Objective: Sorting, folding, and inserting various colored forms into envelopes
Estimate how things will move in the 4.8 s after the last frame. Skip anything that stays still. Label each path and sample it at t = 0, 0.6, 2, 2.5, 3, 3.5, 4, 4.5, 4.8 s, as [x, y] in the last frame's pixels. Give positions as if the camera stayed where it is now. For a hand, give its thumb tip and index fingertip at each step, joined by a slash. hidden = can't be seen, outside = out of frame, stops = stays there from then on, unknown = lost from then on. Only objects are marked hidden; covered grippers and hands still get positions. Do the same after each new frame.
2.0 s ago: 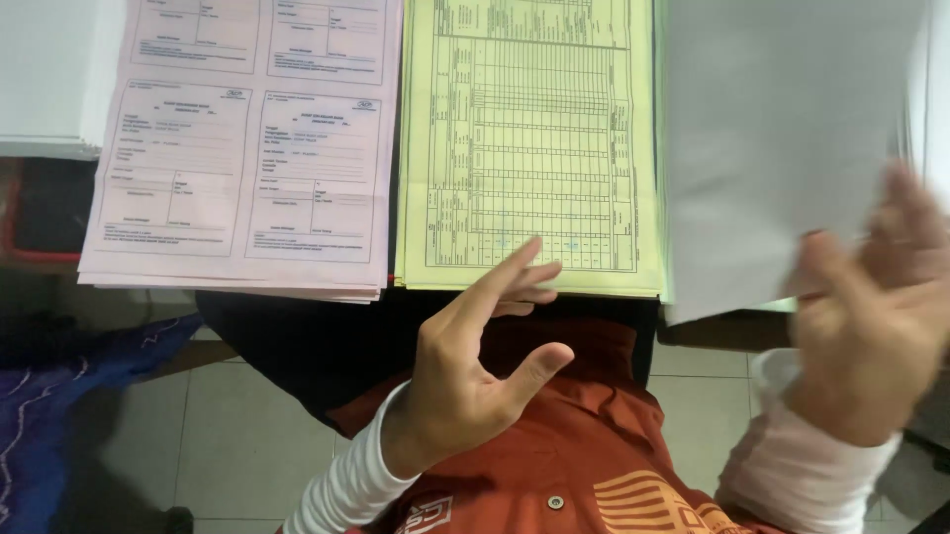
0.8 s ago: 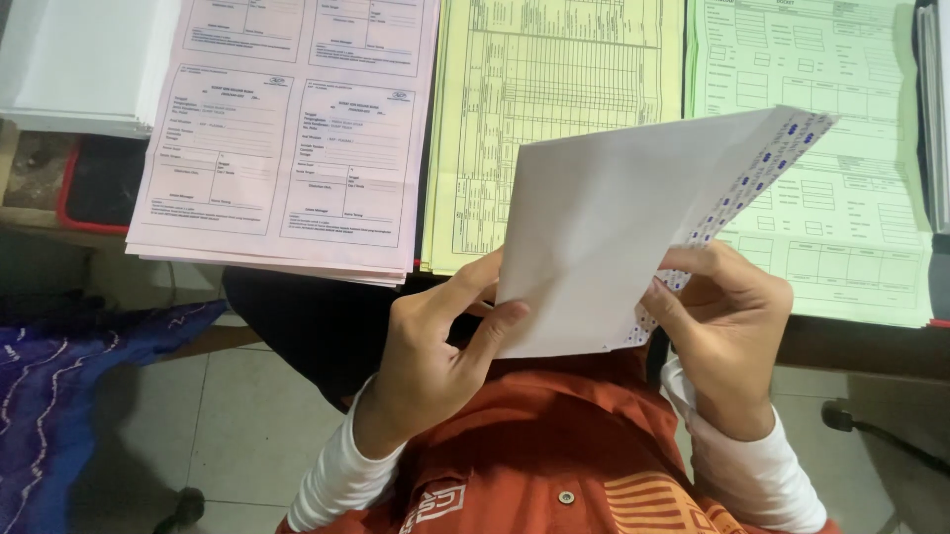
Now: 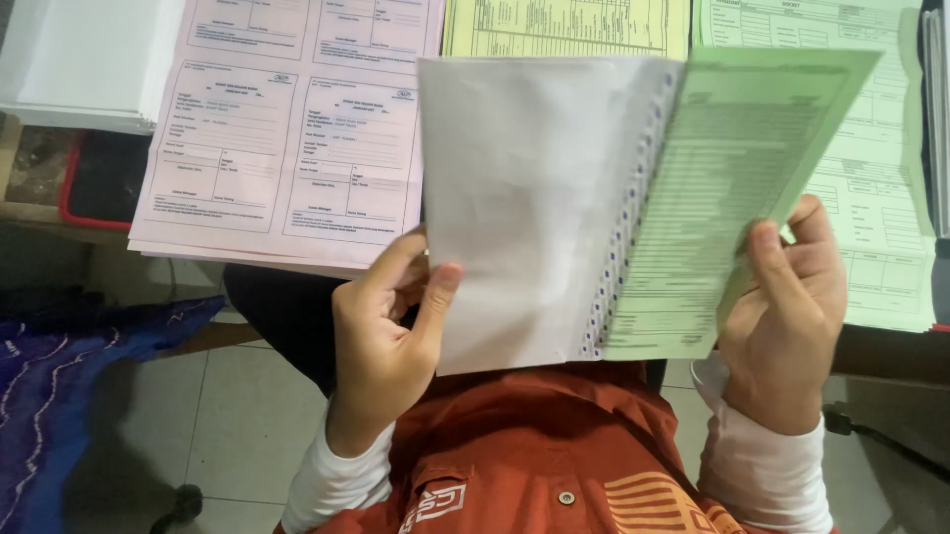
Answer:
white envelope with patterned flap strip: [534, 208] [486, 168] hidden outside [88, 28] stops
green checklist form: [727, 200] [668, 168] [668, 168] [668, 168] [668, 168] [668, 168] [708, 178] [675, 239] [698, 286]
left hand: [456, 267]/[458, 245] [471, 272]/[413, 225] unknown
right hand: [750, 229]/[771, 233] [654, 252]/[691, 173] [746, 232]/[721, 187] [753, 218]/[736, 177] [659, 331]/[641, 259] [670, 328]/[663, 262] [742, 266]/[735, 254] [843, 254]/[824, 239] [848, 240]/[837, 232]

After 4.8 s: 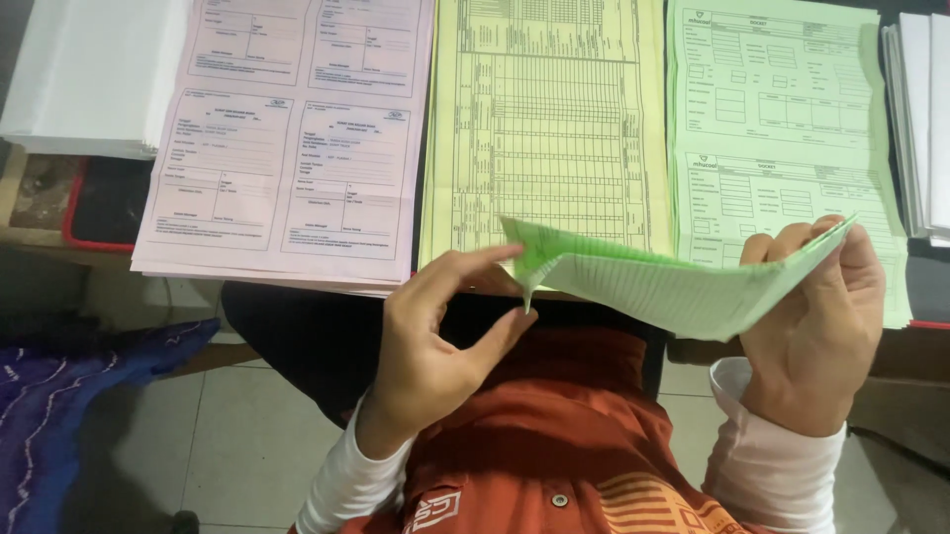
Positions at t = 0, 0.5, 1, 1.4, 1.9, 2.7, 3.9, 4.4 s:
green checklist form: [683, 289] [659, 301] [688, 276] [670, 261] [673, 226] [558, 175] [525, 151] [529, 153]
left hand: [530, 309]/[518, 256] [547, 339]/[517, 328] [601, 374]/[586, 337] [568, 314]/[544, 268] [538, 299]/[523, 292] [339, 206]/[306, 192] [611, 339]/[613, 283] [613, 351]/[609, 293]
right hand: [822, 243]/[812, 235] [812, 255]/[815, 272] [685, 299]/[643, 187] [641, 291]/[593, 223] [748, 312]/[643, 238] [723, 200]/[750, 222] [633, 246]/[619, 174] [628, 152]/[628, 100]

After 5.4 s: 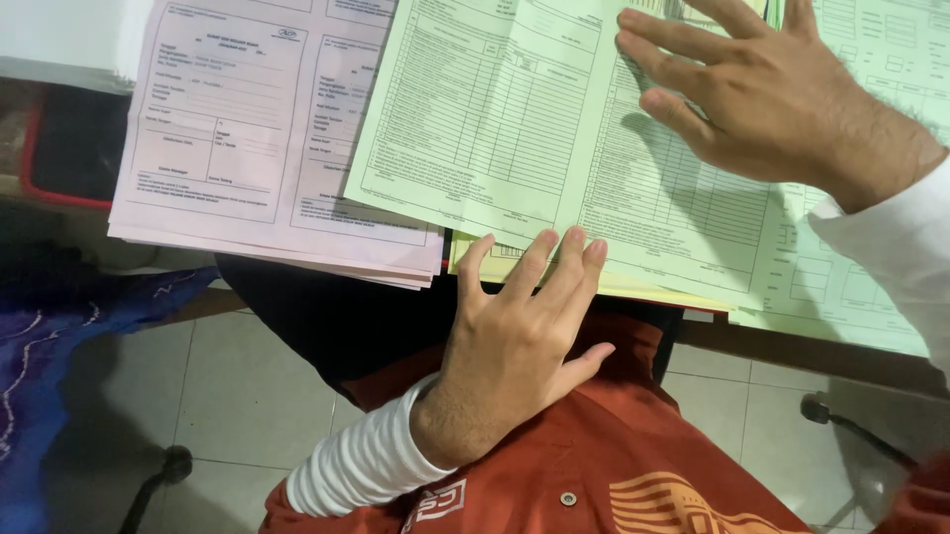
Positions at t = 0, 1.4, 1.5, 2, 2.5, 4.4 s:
green checklist form: [586, 119] [584, 129] [582, 126] [600, 133] [596, 140] [913, 160]
left hand: [610, 347]/[596, 247] [570, 315]/[490, 198] [577, 319]/[491, 199] [571, 283]/[521, 200] [573, 287]/[545, 236] [906, 37]/outside
right hand: [647, 115]/[621, 45] [561, 65]/outside [603, 59]/outside [700, 89]/[727, 56] [721, 81]/[735, 48] [848, 298]/[898, 242]

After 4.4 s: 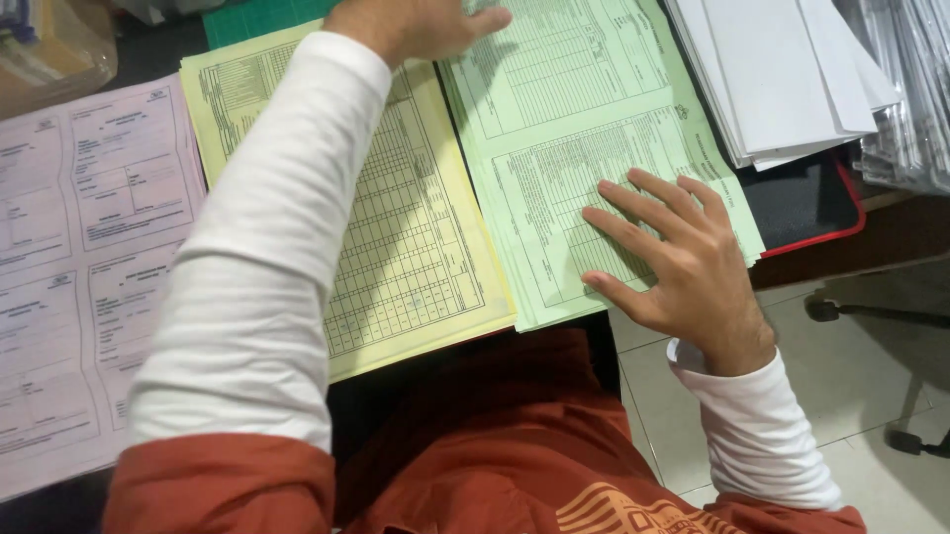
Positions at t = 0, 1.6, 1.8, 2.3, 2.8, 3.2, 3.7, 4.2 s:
green checklist form: [586, 133] [437, 216] stops
white envelope with patterned flap strip: [779, 67] hidden [339, 268] [395, 302] [396, 301] [415, 328] [422, 347] [409, 361]
left hand: [506, 58]/[468, 21] [335, 485]/[309, 387] [308, 424]/[239, 367] [339, 454]/[314, 413] [314, 422]/[282, 384] [318, 449]/[302, 433] [323, 458]/[309, 424] [311, 447]/[312, 412]

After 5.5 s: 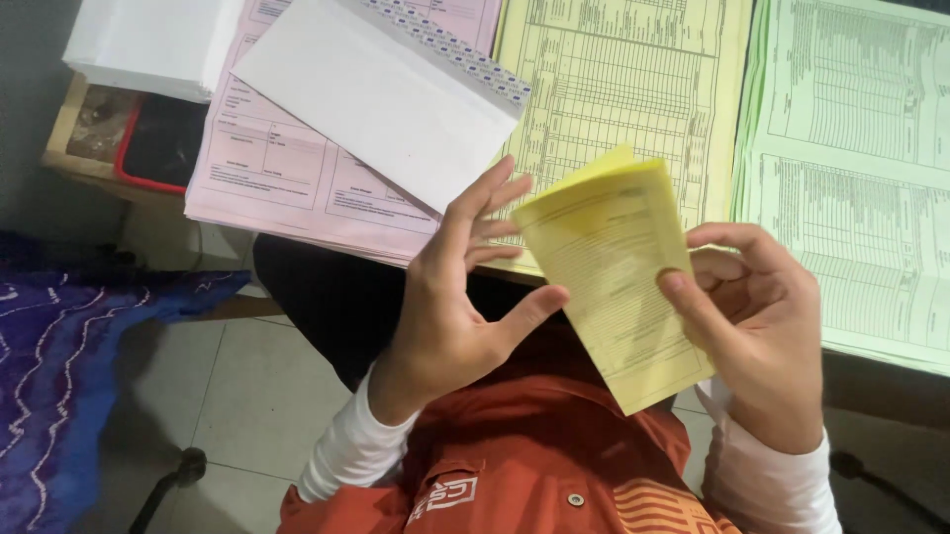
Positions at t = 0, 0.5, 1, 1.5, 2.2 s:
white envelope with patterned flap strip: [383, 96] [383, 96] [383, 96] [403, 111] [393, 122]
yellow folded form: [616, 279] [578, 274] [705, 190] [656, 203] [637, 200]
left hand: [558, 287]/[504, 170] [521, 270]/[496, 203] [352, 156]/[359, 102] [405, 97]/outside [362, 188]/[414, 64]
right hand: [666, 278]/[680, 249] [645, 297]/[648, 299] [749, 226]/[798, 160] [679, 256]/[690, 206] [682, 243]/[671, 211]

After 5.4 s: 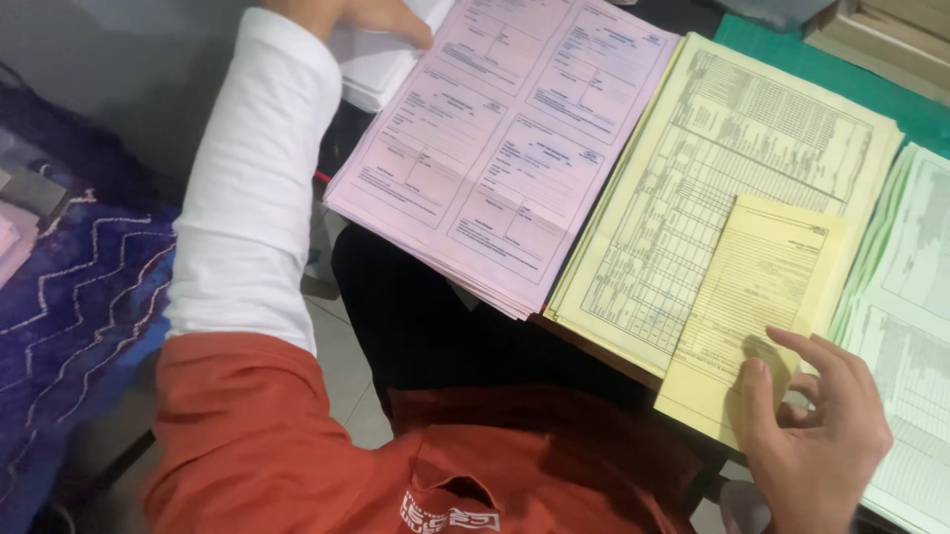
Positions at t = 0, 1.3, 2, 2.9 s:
white envelope with patterned flap strip: [383, 37] [469, 2] stops
yellow folded form: [750, 319] [709, 307] [666, 169] [814, 161]
left hand: [433, 40]/[385, 19] [667, 363]/[656, 315] [589, 301]/[562, 266] [631, 307]/[608, 300]
right hand: [761, 360]/[772, 336] [761, 403]/[820, 311] [849, 205]/[821, 146] outside

